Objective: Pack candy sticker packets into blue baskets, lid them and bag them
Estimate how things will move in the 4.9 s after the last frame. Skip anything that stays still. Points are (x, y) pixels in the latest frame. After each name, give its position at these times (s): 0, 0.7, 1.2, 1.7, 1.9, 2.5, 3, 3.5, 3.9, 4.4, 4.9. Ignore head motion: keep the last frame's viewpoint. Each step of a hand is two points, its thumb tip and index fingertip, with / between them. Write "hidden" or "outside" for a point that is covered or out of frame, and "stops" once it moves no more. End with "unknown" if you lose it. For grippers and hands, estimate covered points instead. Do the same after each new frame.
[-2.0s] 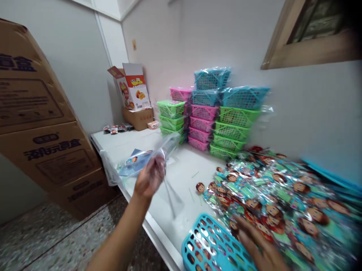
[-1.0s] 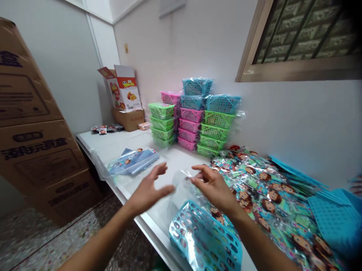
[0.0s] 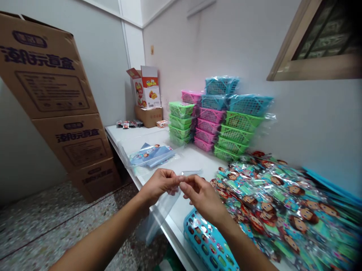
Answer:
blue lidded basket of candy packets: (210, 242) (210, 242) (210, 242) (210, 242) (210, 242) (210, 242) (221, 246) (218, 240) (214, 240) (218, 249) (215, 252)
clear plastic bag: (167, 199) (167, 200) (165, 192) (168, 197) (170, 195) (175, 195) (178, 197) (181, 194) (181, 194) (180, 191) (186, 187)
left hand: (185, 176)/(177, 186) (166, 173)/(166, 177) (159, 171)/(161, 172) (168, 175)/(170, 178) (170, 177)/(173, 179) (169, 181)/(168, 179) (180, 194)/(178, 197) (182, 193)/(179, 196) (184, 192)/(181, 197) (195, 205)/(195, 208) (198, 199)/(197, 208)
right hand: (180, 187)/(181, 186) (197, 194)/(194, 189) (188, 213)/(189, 206) (181, 215)/(175, 214) (180, 214)/(173, 204) (186, 222)/(179, 220) (220, 220)/(220, 221) (221, 219)/(219, 222) (228, 229)/(215, 218) (232, 235)/(216, 204) (226, 242)/(213, 206)

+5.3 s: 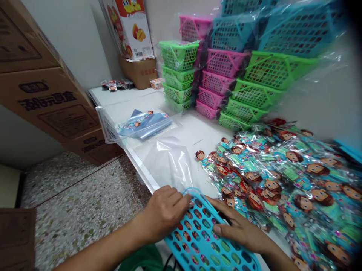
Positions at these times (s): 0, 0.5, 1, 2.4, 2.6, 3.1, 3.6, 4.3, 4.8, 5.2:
blue lidded basket of candy packets: (209, 237) (210, 234) (215, 233) (214, 231) (214, 229) (210, 229) (209, 231) (215, 228) stops
clear plastic bag: (170, 166) (176, 169) (188, 171) (188, 172) (187, 171) (184, 170) (180, 166) (182, 176) (186, 178) (186, 177)
left hand: (188, 206)/(191, 200) (177, 205)/(180, 197) (175, 205)/(175, 198) (173, 184)/(167, 181) (170, 190)/(167, 179) (176, 180)/(174, 187) (186, 193)/(183, 198) (173, 213)/(173, 202) (177, 214)/(170, 194) (183, 221)/(179, 200)
right hand: (216, 228)/(204, 196) (219, 221)/(210, 195) (230, 221)/(218, 199) (229, 218)/(217, 199) (229, 218)/(216, 198) (223, 219)/(209, 194) (219, 220)/(203, 196) (224, 206)/(216, 191) stops

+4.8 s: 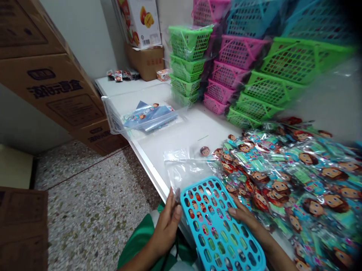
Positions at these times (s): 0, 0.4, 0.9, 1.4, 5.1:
blue lidded basket of candy packets: (221, 226) (219, 225) (202, 220) (198, 219) (190, 228)
clear plastic bag: (189, 173) (190, 172) (190, 169) (185, 168) (186, 187)
left hand: (179, 208)/(173, 188) (185, 215)/(181, 195) (180, 200)/(177, 186) (171, 200)/(168, 187) (174, 223)/(177, 206)
right hand: (230, 204)/(220, 189) (230, 203)/(221, 189) (216, 206)/(212, 210) (185, 207)/(181, 184) (202, 213)/(196, 205)

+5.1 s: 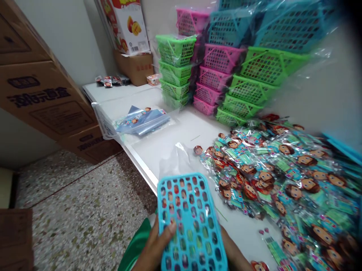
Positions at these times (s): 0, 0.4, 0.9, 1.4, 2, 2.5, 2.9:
blue lidded basket of candy packets: (188, 222) (176, 177) (180, 177) (178, 174) (175, 172) stops
clear plastic bag: (182, 184) (173, 168) (177, 169) (175, 167) (174, 166) (175, 166) (176, 171)
left hand: (172, 219)/(174, 203) (164, 175)/(170, 175) (162, 184)/(169, 185) (174, 200)/(164, 181) (169, 198)/(159, 180) (167, 197)/(164, 187) (163, 200)/(172, 191)
right hand: (198, 207)/(193, 200) (199, 198)/(184, 190) (189, 199)/(197, 190) (189, 193)/(193, 173) (192, 193)/(197, 187) (199, 192)/(200, 178) (204, 196)/(198, 185)

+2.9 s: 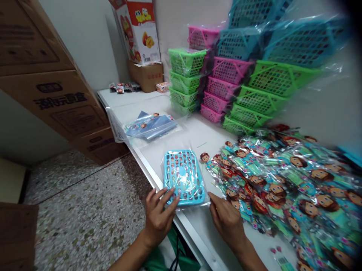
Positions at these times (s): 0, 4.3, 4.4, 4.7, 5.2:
pink cartoon sticker card: hidden hidden hidden (190, 261) (193, 249)
left hand: (170, 207)/(180, 198) (158, 102)/(159, 106) (170, 136)/(172, 138) outside/(194, 269) (172, 205)/(180, 203)

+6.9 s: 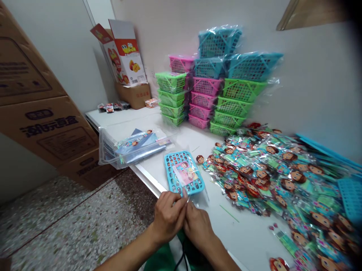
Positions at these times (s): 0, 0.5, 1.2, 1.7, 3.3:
blue lidded basket of candy packets: (183, 174) (183, 174) (183, 174) (182, 175) (191, 121)
clear plastic bag: (185, 178) (185, 178) (184, 176) (184, 179) (191, 124)
pink cartoon sticker card: (186, 173) (186, 173) (186, 173) (182, 171) (193, 119)
left hand: (183, 206)/(188, 200) (184, 207)/(187, 195) (182, 206)/(187, 195) (170, 178)/(174, 171) (194, 122)/(183, 125)
right hand: (185, 212)/(180, 200) (204, 216)/(200, 208) (187, 210)/(181, 191) (196, 185)/(202, 175) (205, 125)/(207, 123)

